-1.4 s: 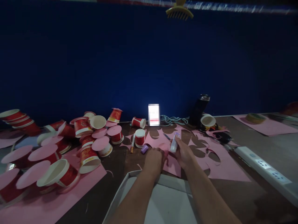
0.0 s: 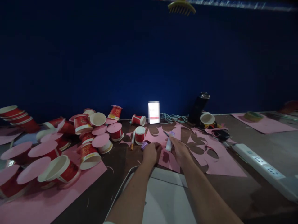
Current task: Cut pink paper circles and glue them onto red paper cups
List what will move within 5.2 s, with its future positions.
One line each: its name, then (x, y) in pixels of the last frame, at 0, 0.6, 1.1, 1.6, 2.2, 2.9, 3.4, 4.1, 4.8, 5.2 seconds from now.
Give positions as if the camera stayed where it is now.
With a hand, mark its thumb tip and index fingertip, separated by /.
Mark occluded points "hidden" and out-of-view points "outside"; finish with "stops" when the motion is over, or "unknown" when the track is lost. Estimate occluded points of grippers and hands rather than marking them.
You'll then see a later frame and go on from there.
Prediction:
white and purple glue stick: (170, 142) (167, 142) (166, 144) (166, 147) (166, 143) (179, 138) (178, 143) (179, 142) stops
pink paper circle: (162, 144) (161, 143) (160, 143) (160, 143) (160, 142) (161, 142) (162, 141) (163, 135) stops
left hand: (160, 147)/(161, 147) (159, 146)/(160, 148) (159, 146)/(159, 149) (158, 147)/(159, 148) (159, 145)/(159, 148) (158, 146)/(160, 148) (158, 141)/(158, 139) (161, 142)/(161, 137) (161, 139)/(159, 141) (162, 140)/(159, 142)
right hand: (169, 135)/(167, 139) (164, 142)/(166, 145) (163, 146)/(164, 146) (165, 149)/(167, 151) (163, 145)/(164, 146) (176, 134)/(175, 137) (171, 139)/(173, 139) (170, 138)/(173, 142) unknown

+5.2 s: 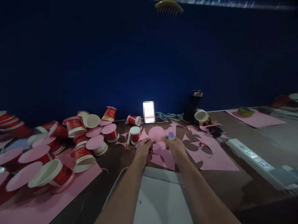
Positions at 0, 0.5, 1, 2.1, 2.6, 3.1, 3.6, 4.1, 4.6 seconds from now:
left hand: (156, 139)/(154, 141) (156, 139)/(154, 141) (155, 140)/(154, 141) (156, 139)/(155, 142) (159, 140)/(153, 141) (161, 143)/(154, 140) (161, 145)/(155, 141) (163, 146)/(156, 142) (160, 144)/(154, 141)
right hand: (163, 137)/(164, 139) (163, 137)/(164, 140) (162, 137)/(164, 142) (161, 138)/(162, 142) (158, 139)/(160, 141) (157, 140)/(161, 143) (160, 140)/(162, 139) (160, 140)/(161, 135) (161, 137)/(165, 130)

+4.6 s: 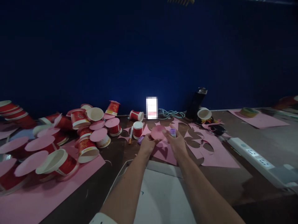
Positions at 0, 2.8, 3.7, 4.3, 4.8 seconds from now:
pink paper circle: (158, 133) (162, 138) stops
red paper cup: (138, 129) hidden (154, 140) stops
right hand: (165, 132)/(169, 126) (172, 128)/(170, 125) (168, 129)/(166, 128) (169, 129)/(169, 125) (167, 130)/(167, 128)

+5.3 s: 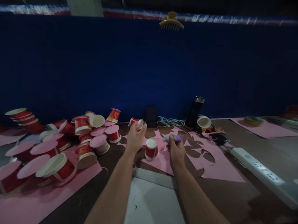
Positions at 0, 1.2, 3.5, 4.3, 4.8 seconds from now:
white and purple glue stick: (172, 139) hidden (170, 136) (156, 140) (157, 141)
left hand: (145, 126)/(139, 120) (145, 121)/(152, 113) (159, 150)/(147, 132) (154, 145)/(153, 138) (155, 145)/(154, 139)

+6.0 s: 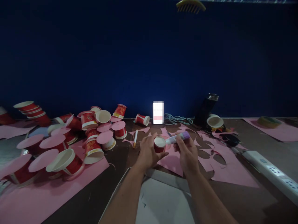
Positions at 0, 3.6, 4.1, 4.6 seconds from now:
white and purple glue stick: (177, 138) (172, 142) (174, 141) (175, 140)
left hand: (166, 153)/(158, 133) (163, 152)/(159, 139) unknown
right hand: (178, 136)/(177, 136) (170, 141)/(170, 140) (173, 138)/(173, 140) (178, 134)/(177, 139)

